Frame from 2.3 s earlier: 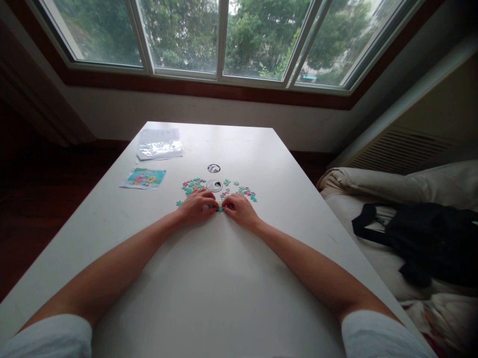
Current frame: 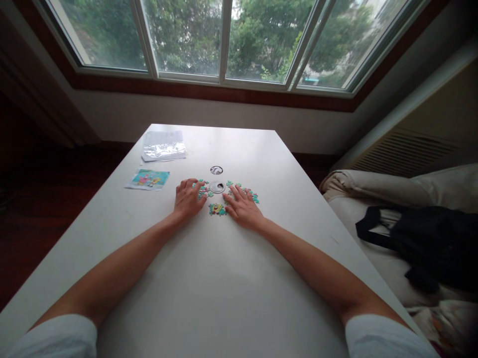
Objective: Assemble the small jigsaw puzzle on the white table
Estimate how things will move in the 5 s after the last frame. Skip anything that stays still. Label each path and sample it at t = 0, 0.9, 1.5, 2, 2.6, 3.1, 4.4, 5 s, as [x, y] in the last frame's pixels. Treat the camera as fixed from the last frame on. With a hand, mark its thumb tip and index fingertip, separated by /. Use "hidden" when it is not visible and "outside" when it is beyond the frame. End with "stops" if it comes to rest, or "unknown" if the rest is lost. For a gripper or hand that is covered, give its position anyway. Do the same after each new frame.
small yellow-green jigsaw piece: hidden hidden hidden hidden hidden hidden [208, 192] [219, 199]
bunch of loose teal and pink jigsaw pieces: [243, 192] [242, 188] [240, 185] [236, 185] [235, 186] [235, 186] [243, 186] [243, 186]
left hand: [206, 194]/[205, 186] [209, 194]/[204, 180] [207, 191]/[206, 178] [200, 185]/[203, 177] [198, 188]/[201, 183] [200, 198]/[203, 188] [209, 193]/[208, 193] [221, 200]/[220, 199]
right hand: [226, 208]/[224, 195] [229, 203]/[227, 187] [225, 202]/[228, 185] [230, 198]/[232, 183] [234, 199]/[234, 185] [234, 197]/[234, 185] [235, 194]/[234, 185] [227, 208]/[222, 208]

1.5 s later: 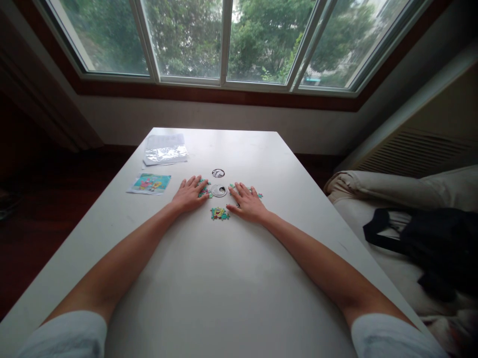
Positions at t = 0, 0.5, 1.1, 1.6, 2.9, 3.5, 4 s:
small yellow-green jigsaw piece: hidden hidden hidden hidden [209, 196] [221, 203] [221, 208]
left hand: [208, 195]/[208, 181] [202, 189]/[205, 181] [199, 191]/[202, 187] [202, 202]/[205, 191] [211, 197]/[209, 196] [223, 204]/[222, 204] [219, 212]/[221, 211]
right hand: [227, 206]/[230, 188] [232, 202]/[234, 186] [236, 202]/[236, 188] [237, 201]/[237, 188] [237, 198]/[236, 189] [229, 213]/[224, 213] [227, 216]/[225, 217]

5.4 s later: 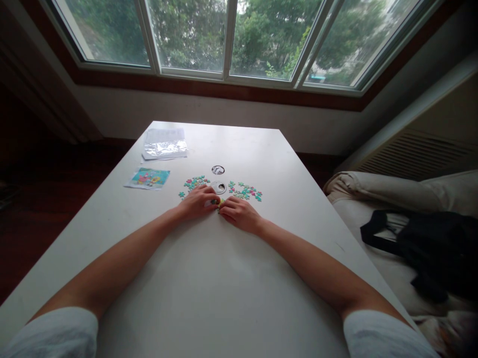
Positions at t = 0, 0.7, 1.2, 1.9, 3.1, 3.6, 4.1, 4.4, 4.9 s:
left hand: [218, 205]/[220, 203] [217, 205]/[221, 202] [218, 206]/[221, 202] [218, 207]/[220, 202] [187, 187]/[190, 189] [191, 193]/[193, 191] [191, 195]/[192, 195] [190, 195]/[191, 195] [186, 193]/[187, 194]
right hand: [222, 214]/[221, 216] [223, 218]/[219, 217] [222, 221]/[219, 219] [222, 225]/[220, 222] [226, 215]/[226, 217] stops

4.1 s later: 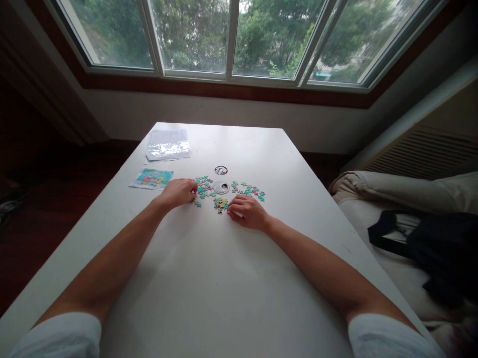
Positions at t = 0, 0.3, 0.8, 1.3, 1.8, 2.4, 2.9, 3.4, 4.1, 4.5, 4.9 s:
left hand: [194, 196]/[195, 195] [194, 196]/[195, 196] [190, 193]/[190, 195] [191, 188]/[192, 190] [198, 192]/[201, 190] [199, 194]/[202, 193] [199, 196]/[201, 194] [200, 199]/[201, 196] [190, 190]/[190, 191] [189, 190]/[188, 190] [202, 186]/[204, 185]

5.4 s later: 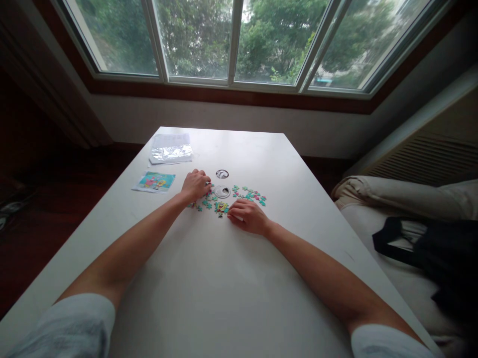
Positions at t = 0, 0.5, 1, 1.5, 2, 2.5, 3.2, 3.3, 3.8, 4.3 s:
small teal jigsaw piece: hidden hidden hidden hidden hidden hidden [217, 180] [216, 180] [215, 183] [217, 198]
left hand: [212, 185]/[211, 184] [212, 182]/[212, 183] [213, 184]/[216, 184] [214, 186]/[215, 184] [213, 183]/[215, 182] [214, 182]/[215, 182] [216, 183]/[216, 183] [216, 184]/[216, 183] [214, 185]/[216, 184] [218, 198]/[218, 199]

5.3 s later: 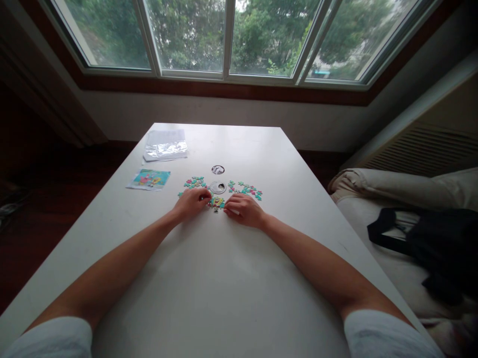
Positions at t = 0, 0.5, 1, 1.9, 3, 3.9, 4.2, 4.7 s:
small teal jigsaw piece: [209, 198] [208, 196] [209, 196] [213, 202] [215, 203] stops

